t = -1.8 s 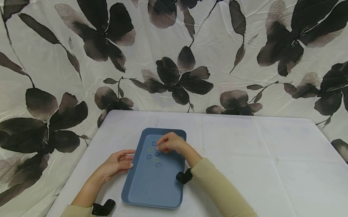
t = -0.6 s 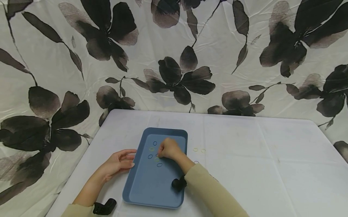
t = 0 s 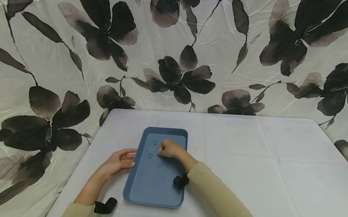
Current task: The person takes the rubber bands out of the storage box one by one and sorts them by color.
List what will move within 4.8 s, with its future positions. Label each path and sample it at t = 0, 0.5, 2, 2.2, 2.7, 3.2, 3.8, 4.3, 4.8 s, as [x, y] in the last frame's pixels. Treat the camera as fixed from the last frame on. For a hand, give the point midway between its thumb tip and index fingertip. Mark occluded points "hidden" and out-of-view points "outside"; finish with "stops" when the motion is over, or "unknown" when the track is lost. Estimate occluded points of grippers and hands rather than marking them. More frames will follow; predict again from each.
blue rubber band: [159, 155] [161, 153] [183, 149] [189, 150] [201, 156] [206, 161] [207, 164] stops
right hand: [155, 153] [157, 150] [177, 146] [184, 147] [197, 154] [200, 159] [204, 161] [202, 153] [184, 149]

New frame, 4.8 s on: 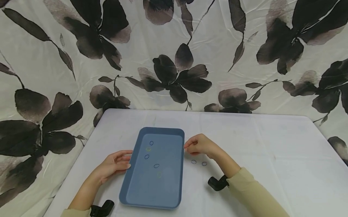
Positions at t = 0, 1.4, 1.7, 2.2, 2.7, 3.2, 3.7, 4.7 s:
yellow rubber band: [159, 175] [159, 175] [159, 175] [159, 175] [159, 175] [160, 177] [160, 177] [162, 157]
right hand: [180, 149] [154, 164] [155, 170] [153, 171] [154, 174] [156, 175] [156, 174] [157, 153]

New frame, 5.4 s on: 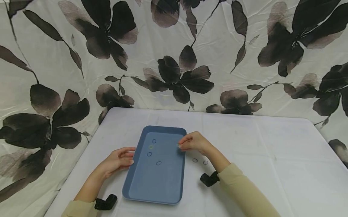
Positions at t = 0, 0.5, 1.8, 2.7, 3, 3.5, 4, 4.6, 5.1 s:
yellow rubber band: [179, 148] [194, 146] [208, 149] stops
right hand: [175, 145] [189, 142] [202, 147] [203, 145] [201, 139] [193, 136] [180, 136] [165, 143] [156, 151]

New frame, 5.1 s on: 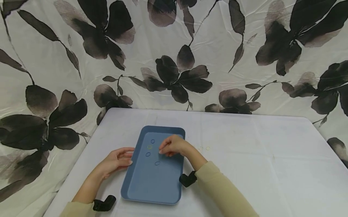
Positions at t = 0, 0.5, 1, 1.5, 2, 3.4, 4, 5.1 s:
blue rubber band: [157, 163] [157, 163] [157, 163] [157, 163] [157, 164] [161, 150] [165, 149] [181, 148]
right hand: [155, 151] [152, 157] [153, 161] [153, 163] [153, 164] [156, 147] [161, 145] [177, 146]

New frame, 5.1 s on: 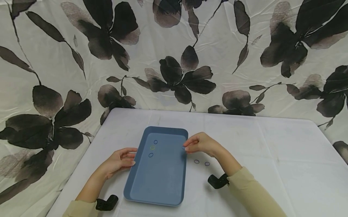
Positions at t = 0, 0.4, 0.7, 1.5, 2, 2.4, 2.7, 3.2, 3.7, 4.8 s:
blue rubber band: [184, 149] [189, 149] [195, 150] [209, 156] [214, 161] [214, 163] stops
right hand: [180, 147] [185, 148] [190, 148] [205, 154] [209, 159] [209, 161] [209, 162] [210, 162] [212, 158] [190, 131]

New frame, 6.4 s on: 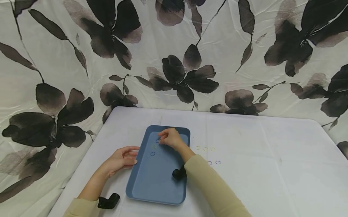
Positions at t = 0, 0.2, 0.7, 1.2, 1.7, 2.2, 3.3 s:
blue rubber band: [157, 141] [157, 141] [158, 142] [158, 142] [159, 142] [161, 145] [165, 144]

